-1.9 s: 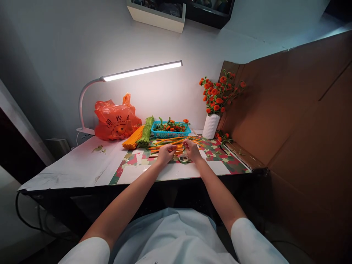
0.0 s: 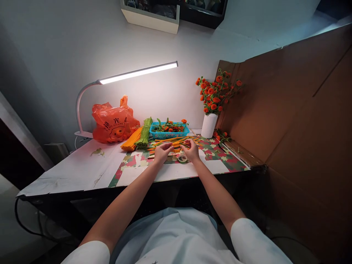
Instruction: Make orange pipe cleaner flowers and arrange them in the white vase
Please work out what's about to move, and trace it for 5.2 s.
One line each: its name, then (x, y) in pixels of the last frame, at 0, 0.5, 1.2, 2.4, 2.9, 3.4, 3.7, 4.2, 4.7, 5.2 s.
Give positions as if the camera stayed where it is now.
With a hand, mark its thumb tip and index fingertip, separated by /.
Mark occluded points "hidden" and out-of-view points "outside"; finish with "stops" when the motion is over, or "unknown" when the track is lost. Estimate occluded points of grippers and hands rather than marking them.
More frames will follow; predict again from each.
left hand: (175, 147)/(173, 144) (176, 147)/(174, 144) (170, 143)/(170, 146) (175, 148)/(175, 150) (173, 145)/(173, 150) (175, 146)/(174, 151) (176, 147)/(175, 150) (177, 149)/(175, 152) stops
right hand: (182, 145)/(184, 143) (182, 146)/(180, 144) (183, 144)/(182, 141) (179, 147)/(180, 152) (184, 144)/(183, 147) (186, 142)/(184, 146) (177, 146)/(176, 148) (178, 147)/(181, 154) (180, 146)/(183, 153) (182, 146)/(184, 153)

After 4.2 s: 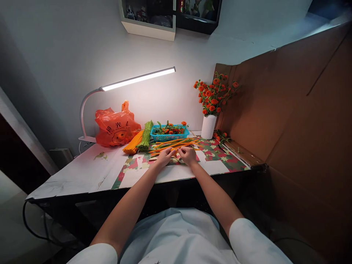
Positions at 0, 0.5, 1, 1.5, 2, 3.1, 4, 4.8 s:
left hand: (177, 150)/(176, 154) (176, 151)/(175, 155) (176, 152)/(176, 156) (175, 150)/(175, 155) (171, 147)/(175, 150) (173, 150)/(171, 152) (175, 151)/(176, 151) (166, 142)/(171, 147)
right hand: (178, 148)/(181, 155) (180, 147)/(184, 155) (182, 147)/(185, 154) (181, 148)/(185, 155) (180, 149)/(176, 148) (180, 147)/(177, 150) (179, 146)/(181, 151) (178, 147)/(174, 147)

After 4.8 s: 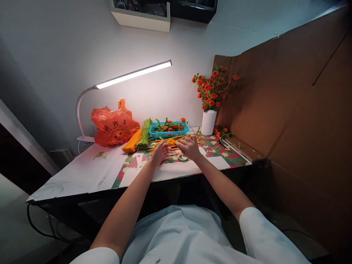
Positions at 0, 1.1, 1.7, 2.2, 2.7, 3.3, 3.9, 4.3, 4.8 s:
orange pipe cleaner flower head: (171, 142) (165, 141) (169, 151) (170, 148) (169, 150) (167, 151) (170, 151) stops
green pipe cleaner stem: (190, 136) (176, 131) (178, 137) (170, 140) (165, 142) (164, 137) (166, 137) (169, 137) (171, 144)
left hand: (165, 140)/(170, 145) (162, 140)/(162, 141) (170, 145)/(171, 148) (169, 143)/(170, 145) (171, 147)/(172, 150) (171, 145)/(169, 150) (172, 144)/(170, 150) (173, 146)/(172, 150) (175, 154)/(174, 148)
right hand: (177, 145)/(174, 144) (170, 144)/(173, 140) (171, 146)/(170, 150) (169, 147)/(170, 148) (170, 145)/(172, 142) (168, 149)/(168, 149) (170, 151)/(169, 151) (172, 149)/(171, 150) (174, 150)/(173, 151)

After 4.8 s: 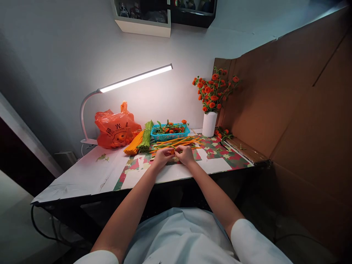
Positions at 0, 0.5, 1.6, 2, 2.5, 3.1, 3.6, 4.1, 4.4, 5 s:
green pipe cleaner stem: (172, 146) (178, 145) (180, 140) (181, 140) (180, 140) (181, 138) (179, 140) (173, 143) (174, 143) (176, 156)
left hand: (177, 156)/(175, 150) (176, 149)/(175, 144) (178, 160)/(177, 153) (177, 159)/(177, 150) (176, 157)/(176, 149) (176, 152)/(175, 148) (176, 153)/(174, 149) (173, 149)/(172, 150) (175, 151)/(173, 152) (172, 148)/(170, 150)

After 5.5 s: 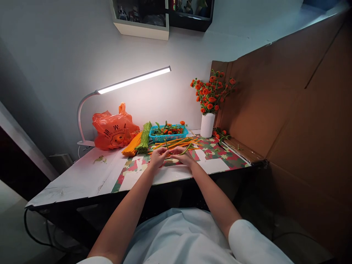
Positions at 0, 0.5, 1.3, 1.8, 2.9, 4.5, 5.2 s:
orange pipe cleaner flower head: (167, 153) (168, 153) (168, 153) (169, 153) (173, 151) stops
green pipe cleaner stem: (180, 153) (174, 149) (172, 141) (165, 142) (164, 146) (161, 152) (158, 149)
right hand: (170, 156)/(170, 153) (170, 155)/(170, 156) (171, 152)/(170, 152) (173, 153)/(170, 153) (175, 149)/(172, 151) (171, 148)/(172, 153) (173, 150)/(171, 150)

